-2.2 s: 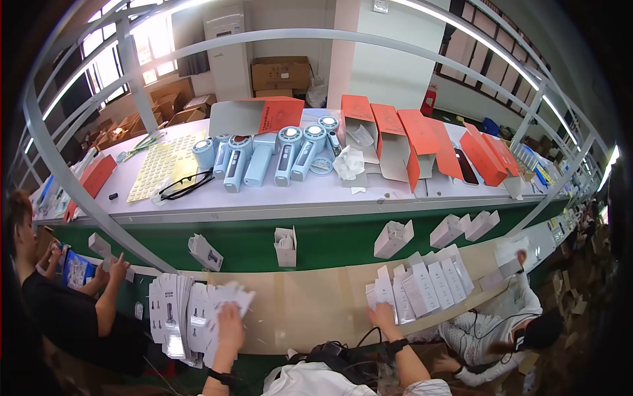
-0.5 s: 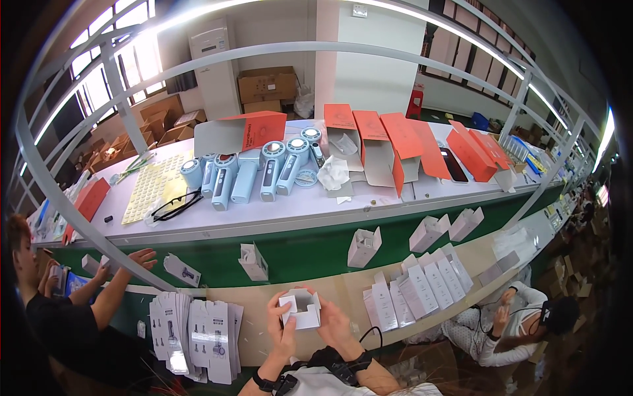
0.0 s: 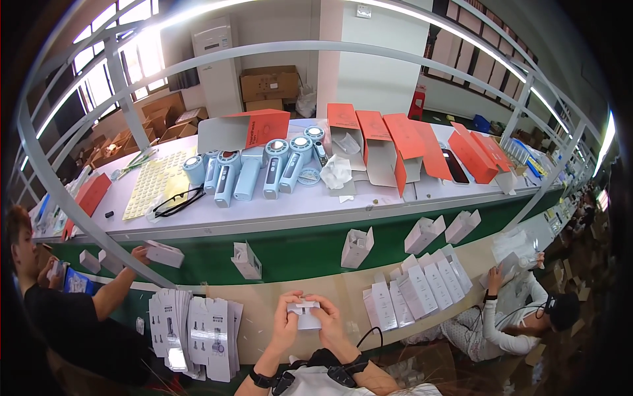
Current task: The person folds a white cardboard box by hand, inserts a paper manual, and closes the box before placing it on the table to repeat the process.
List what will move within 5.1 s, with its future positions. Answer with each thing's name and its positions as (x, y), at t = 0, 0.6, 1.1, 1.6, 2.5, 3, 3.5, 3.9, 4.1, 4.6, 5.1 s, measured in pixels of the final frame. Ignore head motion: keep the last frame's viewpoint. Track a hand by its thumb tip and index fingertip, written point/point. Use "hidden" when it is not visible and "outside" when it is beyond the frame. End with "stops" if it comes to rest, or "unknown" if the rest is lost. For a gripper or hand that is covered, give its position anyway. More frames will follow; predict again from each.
white cardboard box: (305, 315) (304, 315) (311, 323) (401, 288) (401, 297) stops
white cardboard box: (210, 336) (210, 336) (210, 336) (208, 330) (282, 333) (297, 309) (296, 309) (299, 316) (299, 315) (300, 316) (294, 318)
left hand: (295, 313)/(299, 300) (302, 316)/(295, 296) (315, 341)/(304, 306) (228, 333)/(209, 313) (310, 361)/(302, 312) (314, 328)/(277, 299) (294, 320)/(288, 301) (292, 319)/(292, 305) (295, 316)/(292, 301) (296, 315)/(290, 301) (309, 334)/(300, 303)
right hand: (311, 311)/(307, 297) (308, 314)/(308, 298) (322, 298)/(316, 295) (391, 318)/(396, 306) (317, 323)/(308, 320) (309, 312)/(311, 292) (313, 307)/(308, 287) (311, 312)/(307, 295) (304, 317)/(304, 299) (303, 316)/(306, 298) (319, 305)/(309, 309)

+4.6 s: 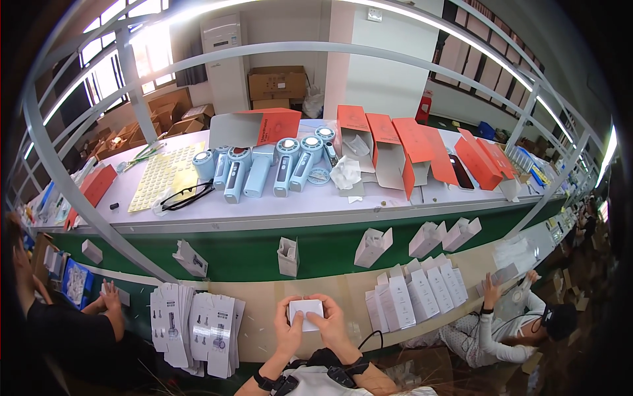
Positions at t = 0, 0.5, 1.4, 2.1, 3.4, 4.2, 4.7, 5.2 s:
white cardboard box: (306, 314) (299, 316) (385, 304) (400, 304) stops
white cardboard box: (213, 331) (213, 331) (208, 318) (288, 322) (280, 315) (249, 337) (257, 328) (275, 314)
left hand: (300, 313)/(295, 299) (313, 332)/(305, 301) (228, 329)/(198, 305) (305, 347)/(296, 304) (278, 321)/(265, 301) (262, 332)/(252, 317) (271, 325)/(261, 307) (291, 324)/(272, 292)
right hand: (307, 315)/(310, 297) (323, 304)/(313, 308) (373, 331)/(386, 315) (350, 297)/(340, 295) (294, 311)/(295, 286) (271, 327)/(271, 309) (280, 316)/(278, 302) (299, 296)/(287, 289)

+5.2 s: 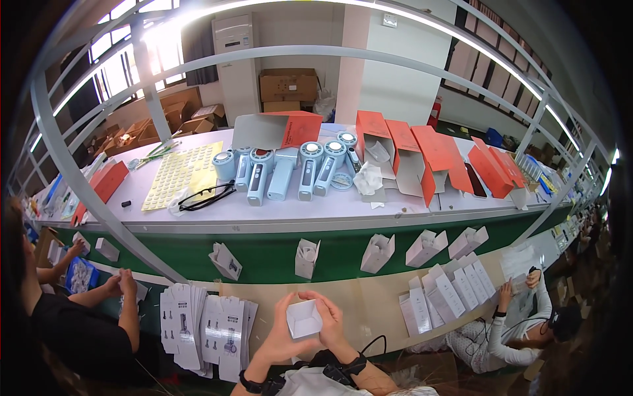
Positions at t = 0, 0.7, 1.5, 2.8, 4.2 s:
white cardboard box: (305, 319) (425, 307) stops
white cardboard box: (224, 333) (227, 326) (302, 319) (303, 312) (300, 314)
left hand: (309, 328)/(292, 296) (250, 337)/(231, 318) (316, 343)/(297, 305) (293, 322)/(284, 302) (298, 314)/(287, 299)
right hand: (318, 301)/(306, 293) (398, 334)/(411, 314) (327, 314)/(319, 304) (306, 312)/(307, 290) (309, 307)/(305, 291)

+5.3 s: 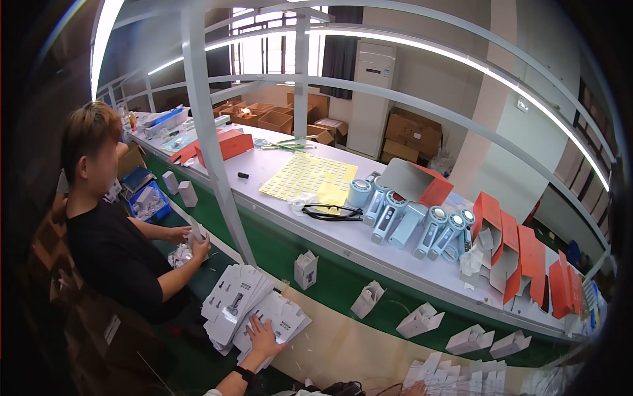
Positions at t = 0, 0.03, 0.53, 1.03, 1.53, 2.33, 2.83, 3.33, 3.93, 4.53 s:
white cardboard box: (271, 327) (272, 326) (311, 357) (323, 358) (333, 333) (337, 338) (336, 340) (320, 347) (342, 345) (419, 372)
left hand: (286, 346)/(267, 319) (286, 345)/(267, 318) (315, 379)/(321, 341) (322, 378)/(325, 338) (333, 346)/(317, 317) (327, 343)/(333, 328) (333, 343)/(329, 320) (317, 366)/(318, 342) (328, 380)/(336, 350) (300, 336)/(292, 321)
right hand: (405, 390)/(417, 380) (404, 387)/(416, 378) (352, 341)/(346, 336) (349, 347)/(344, 340) (342, 343)/(349, 322) (343, 343)/(350, 321) (340, 339)/(348, 321) (339, 334)/(324, 328) (364, 349)/(359, 338) outside/(430, 387)

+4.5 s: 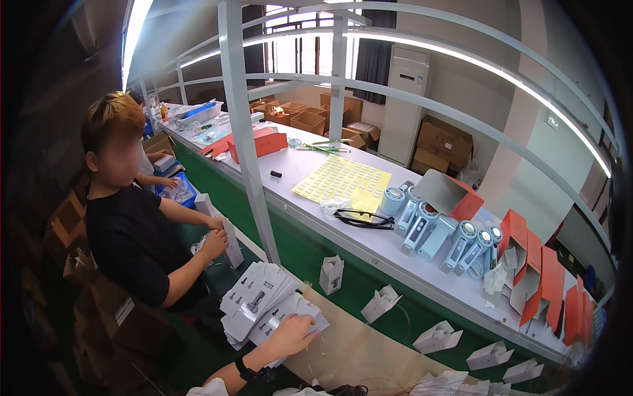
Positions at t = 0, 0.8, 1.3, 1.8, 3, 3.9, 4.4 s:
white cardboard box: (427, 386) (441, 391) hidden hidden hidden hidden hidden
white cardboard box: (289, 322) (286, 325) (293, 322) (298, 328) (364, 342) (360, 356) (349, 358)
left hand: (318, 338)/(312, 322) (309, 339)/(299, 315) (304, 342)/(293, 316) (311, 350)/(306, 314) (361, 350)/(348, 319) (347, 356)/(353, 347) (337, 354)/(340, 340)
right hand: outside (415, 388)/(428, 381) (341, 363)/(342, 352) (346, 341)/(346, 335) (372, 344)/(370, 333) (362, 356)/(367, 335) (346, 357)/(359, 335)

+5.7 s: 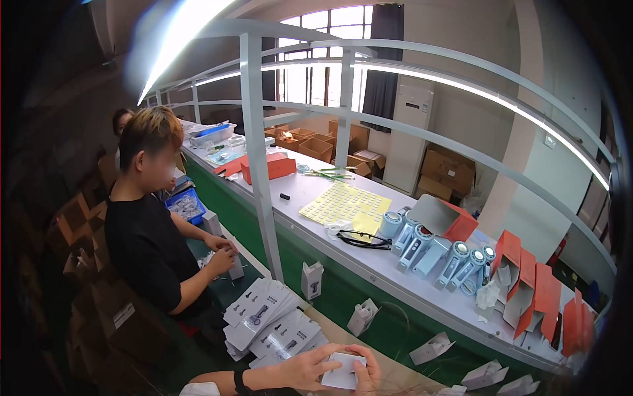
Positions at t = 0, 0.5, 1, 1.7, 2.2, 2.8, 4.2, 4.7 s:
white cardboard box: (286, 339) (286, 339) (286, 339) (286, 339) (286, 339) (286, 339) (285, 341) (339, 361)
left hand: (338, 382)/(346, 365) (343, 383)/(355, 358) (346, 386)/(349, 359) (344, 384)/(346, 362) (343, 384)/(347, 362) (346, 385)/(345, 346) (306, 350)/(296, 329) (354, 393)/(379, 374)
right hand: (358, 361)/(352, 345) (361, 362)/(360, 342) (360, 359)/(355, 345) (361, 355)/(359, 341) (354, 359)/(354, 343) (360, 356)/(355, 342) outside (381, 378)/(379, 370)

